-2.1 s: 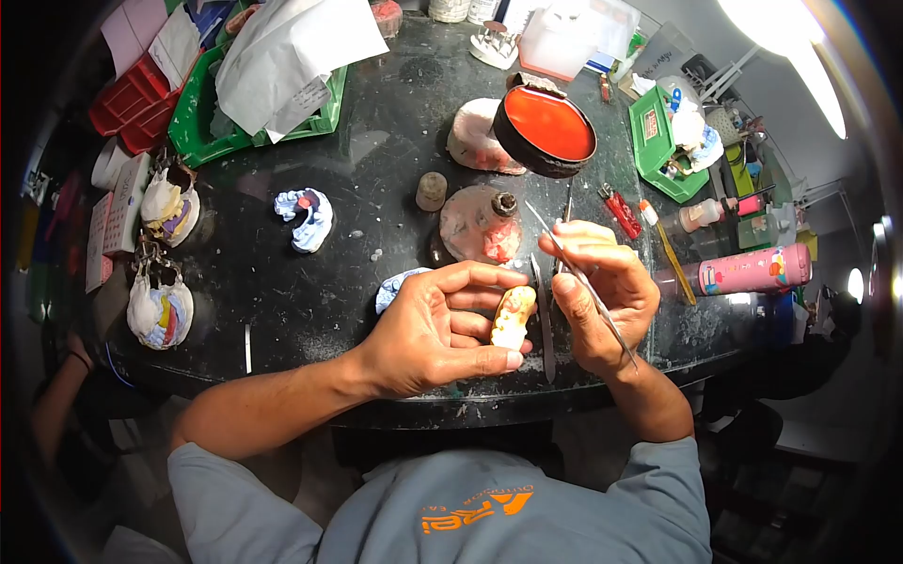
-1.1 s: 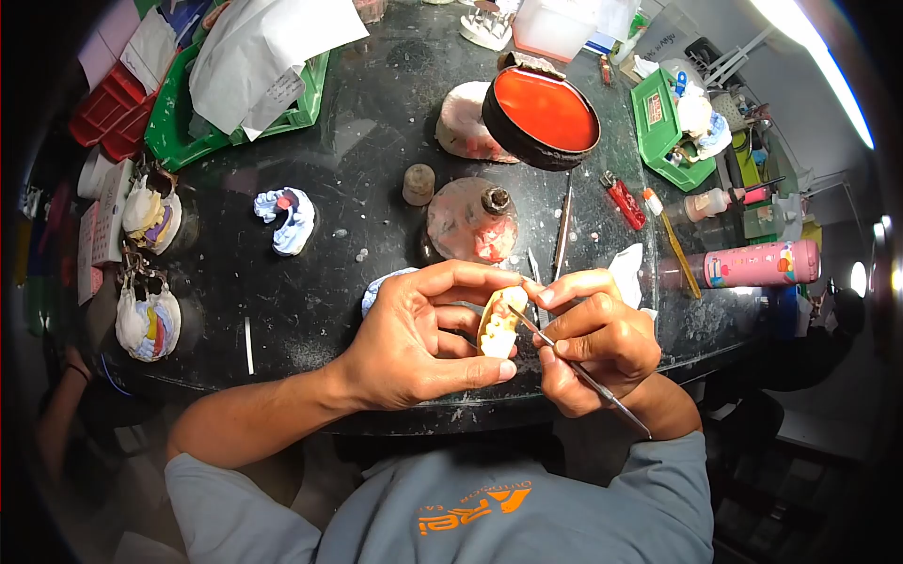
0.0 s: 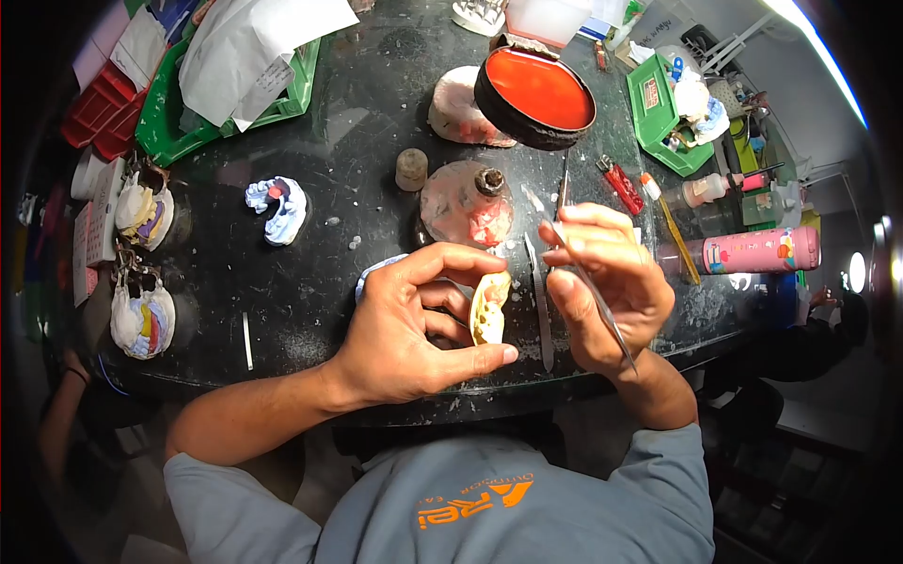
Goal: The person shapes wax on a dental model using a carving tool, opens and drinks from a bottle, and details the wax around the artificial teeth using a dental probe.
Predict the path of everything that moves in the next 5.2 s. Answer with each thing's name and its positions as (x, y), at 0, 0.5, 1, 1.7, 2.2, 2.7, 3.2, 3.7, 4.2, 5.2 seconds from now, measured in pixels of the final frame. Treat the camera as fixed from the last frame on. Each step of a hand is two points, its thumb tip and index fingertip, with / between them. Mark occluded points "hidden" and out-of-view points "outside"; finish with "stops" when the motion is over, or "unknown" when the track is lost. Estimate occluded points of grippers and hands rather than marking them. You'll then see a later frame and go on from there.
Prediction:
double-ended metal wax carving tool: (584, 279) (592, 335) (580, 347) (583, 348) (580, 284) (597, 306) (570, 349) (568, 348) (573, 283) (582, 346)
left hand: (508, 359)/(503, 268) (507, 355)/(501, 265) (505, 352)/(504, 265) (505, 356)/(505, 263) (499, 350)/(506, 257) (501, 353)/(504, 255) (504, 349)/(495, 250) unknown
right hand: (540, 283)/(564, 246) (551, 308)/(576, 315) (538, 320)/(565, 327) (541, 317)/(571, 327) (539, 283)/(564, 255) (549, 283)/(568, 269) (540, 322)/(560, 325) (542, 321)/(559, 325) (533, 284)/(556, 262) (540, 318)/(568, 326)

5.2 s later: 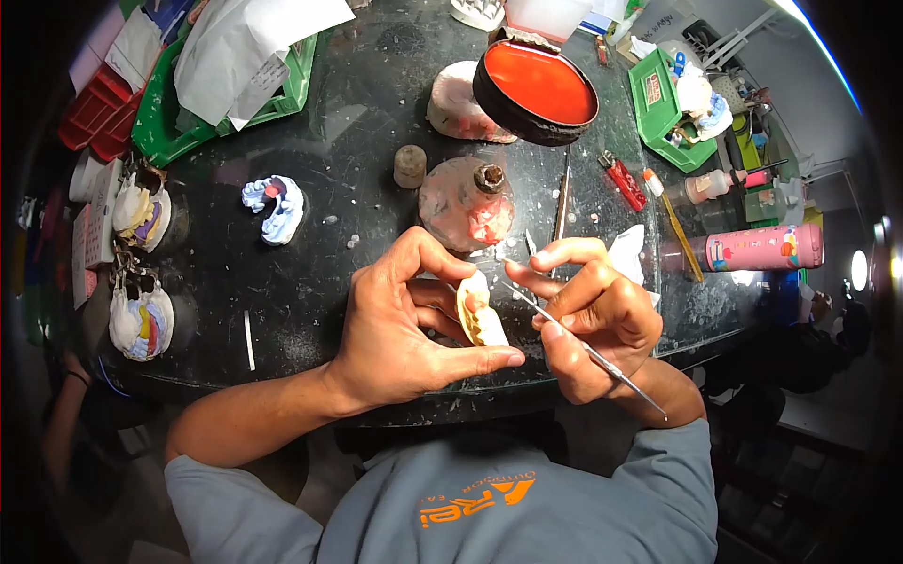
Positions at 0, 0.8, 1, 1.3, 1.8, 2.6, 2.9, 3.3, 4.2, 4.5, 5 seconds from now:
yellow dental model with wax and teeth: (478, 310) (477, 310) (476, 310) (484, 307) (500, 292) (494, 294) (493, 295) (494, 296) (493, 294) (499, 290) (495, 286)
double-ended metal wax carving tool: (584, 347) (575, 354) (572, 353) (588, 320) (587, 290) (578, 340) (578, 342) (583, 341) (567, 263) (591, 290) (583, 345)
left hand: (513, 355)/(464, 280) (510, 343)/(455, 284) (509, 342)/(456, 285) (512, 349)/(473, 279) (501, 346)/(505, 253) (503, 347)/(501, 255) (501, 349)/(500, 256) (503, 349)/(501, 256) (500, 344)/(495, 251) (504, 342)/(499, 243) (500, 335)/(498, 243)
right hand: (542, 318)/(570, 326) (527, 323)/(555, 334) (525, 323)/(553, 333) (538, 300)/(564, 291) (553, 279)/(570, 264) (536, 314)/(573, 325) (538, 314)/(571, 326) (539, 314)/(575, 326) (525, 280)/(556, 235) (556, 278)/(578, 262) (547, 318)/(573, 322)

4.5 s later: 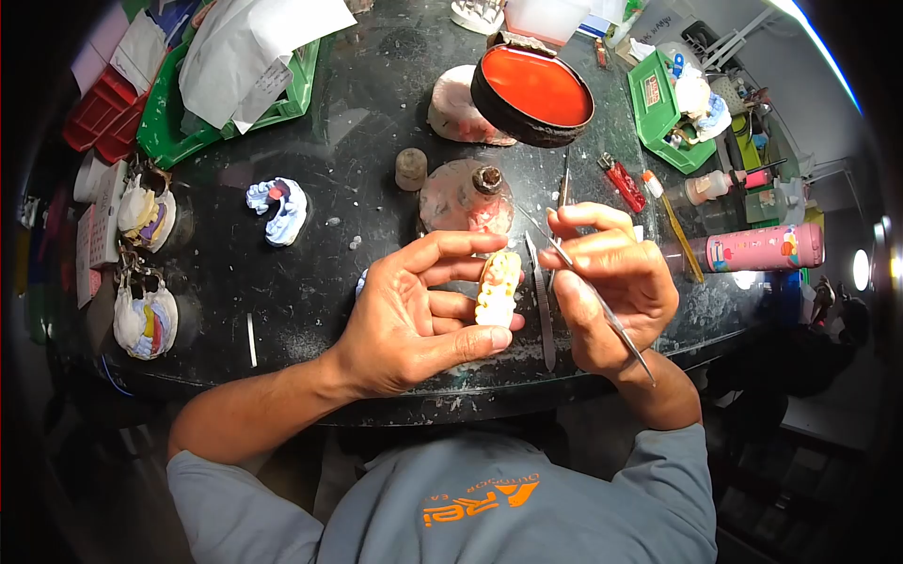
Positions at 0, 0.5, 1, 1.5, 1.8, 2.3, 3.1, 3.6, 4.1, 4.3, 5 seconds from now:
yellow dental model with wax and teeth: (498, 289) (494, 286) (475, 304) (474, 308) (472, 307) (472, 307) (484, 292) stops
double-ended metal wax carving tool: (588, 289) (581, 343) (583, 353) (581, 359) (575, 361) (571, 359) (599, 332) (602, 338) (598, 338) (602, 332) (584, 291)
left hand: (503, 340)/(498, 243) (499, 334)/(497, 243) (500, 349)/(465, 271) (488, 341)/(463, 279) (487, 340)/(460, 277) (487, 343)/(464, 280) (496, 339)/(481, 248) (496, 346)/(496, 252) (497, 347)/(496, 251) (499, 346)/(498, 245) (459, 284)/(497, 253)
right hand: (554, 277)/(575, 261) (545, 317)/(570, 321) (547, 330)/(571, 334) (538, 335)/(569, 340) (537, 339)/(564, 343) (536, 343)/(557, 346) (558, 306)/(581, 308) (562, 314)/(588, 325) (560, 315)/(586, 324) (565, 311)/(589, 317) (549, 287)/(569, 264)

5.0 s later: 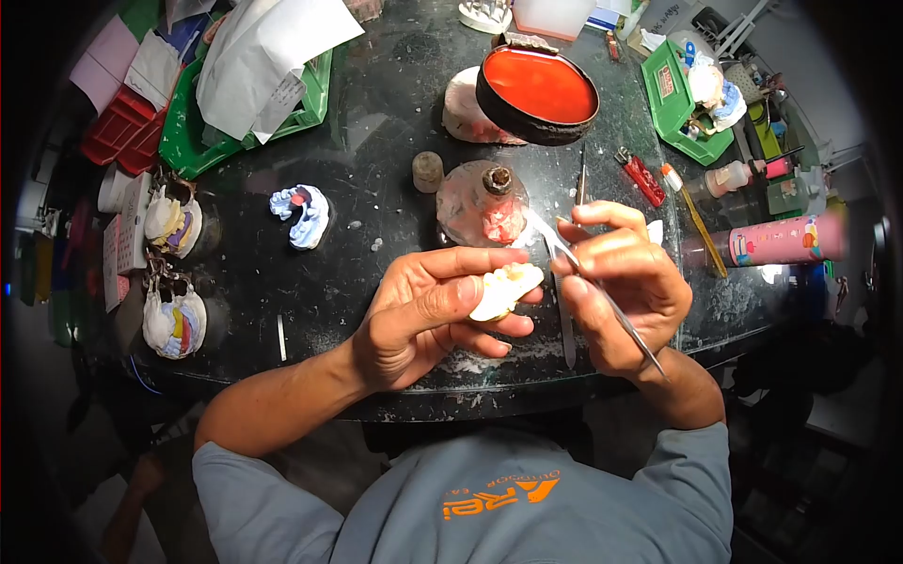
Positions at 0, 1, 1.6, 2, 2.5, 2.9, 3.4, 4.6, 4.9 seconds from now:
double-ended metal wax carving tool: (597, 288) (600, 346) (601, 347) (639, 282) (582, 267) (580, 270) (616, 295) (581, 345) (580, 345)
left hand: (471, 283)/(513, 251) (493, 330)/(514, 243) (496, 331)/(512, 243) (507, 339)/(506, 258) (507, 335)/(510, 260) (507, 338)/(509, 263) (507, 335)/(509, 255) (513, 343)/(505, 255) unknown
right hand: (563, 284)/(580, 261) (572, 327)/(596, 329) (576, 330)/(595, 333) (612, 263)/(631, 254) (563, 282)/(565, 242) (560, 279)/(562, 240) (571, 279)/(593, 270) (538, 317)/(580, 331) (539, 316)/(579, 333)

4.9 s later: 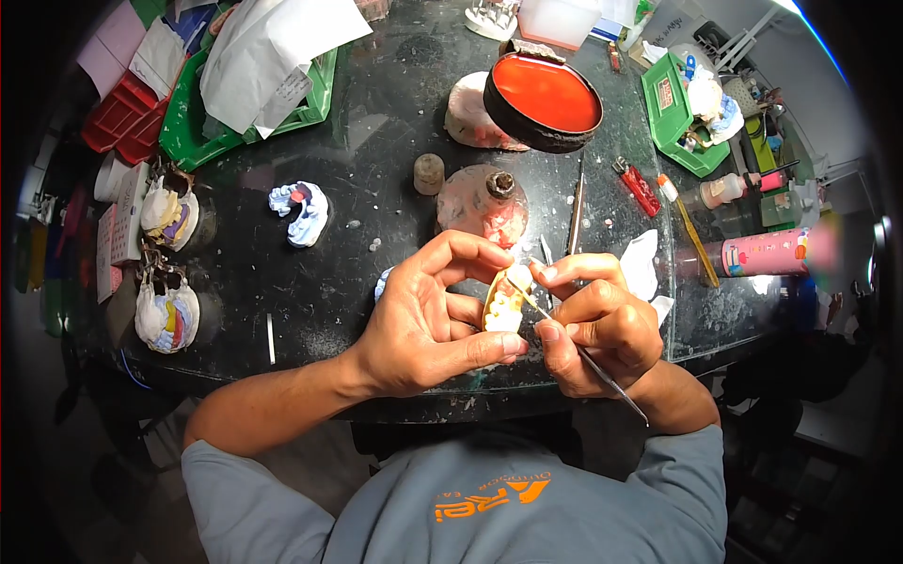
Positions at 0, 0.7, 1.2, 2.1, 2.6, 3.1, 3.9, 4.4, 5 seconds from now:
yellow dental model with wax and teeth: (506, 299) (506, 300) (507, 300) (483, 302) (498, 307) (501, 311) stops
double-ended metal wax carving tool: (577, 348) (579, 350) (583, 349) (590, 351) (605, 350) stops
right hand: (537, 319)/(576, 336) (539, 316)/(578, 335) (542, 314)/(584, 333) (547, 319)/(568, 321) (565, 326)/(588, 336) stops

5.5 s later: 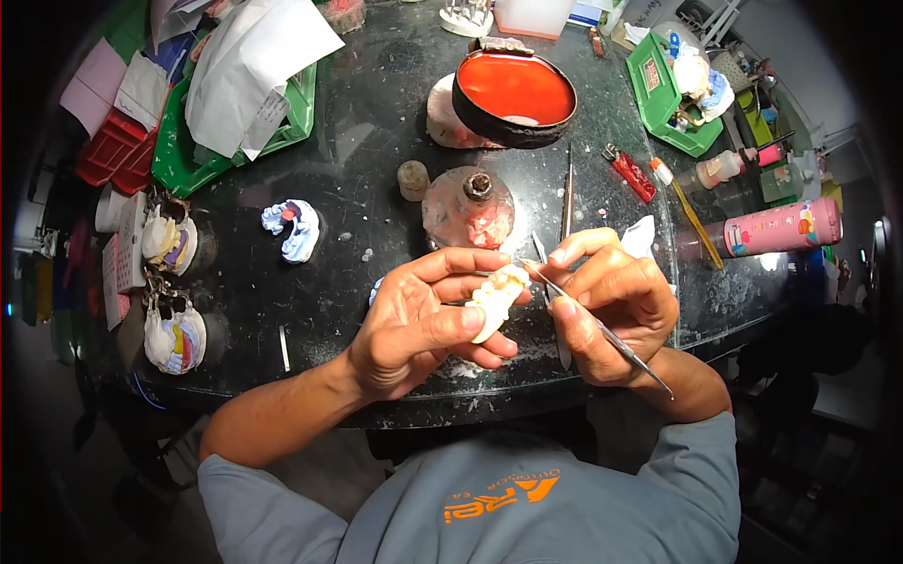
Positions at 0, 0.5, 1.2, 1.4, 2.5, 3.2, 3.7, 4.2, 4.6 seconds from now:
double-ended metal wax carving tool: (600, 326) (586, 313) (595, 311) (598, 323) (561, 263) (592, 339) (587, 347) (582, 355) (579, 353)
left hand: (474, 310)/(502, 257) (437, 259)/(501, 266) (468, 299)/(505, 261) (474, 309)/(501, 255) (441, 258)/(503, 269) (500, 330)/(491, 253) (500, 337)/(490, 257) stops
right hand: (554, 302)/(583, 304) (556, 308)/(573, 295) (558, 296)/(577, 285) (558, 303)/(578, 293) (548, 291)/(551, 236) (562, 324)/(579, 319) (558, 328)/(579, 330) (553, 332)/(576, 339) (553, 334)/(578, 343)

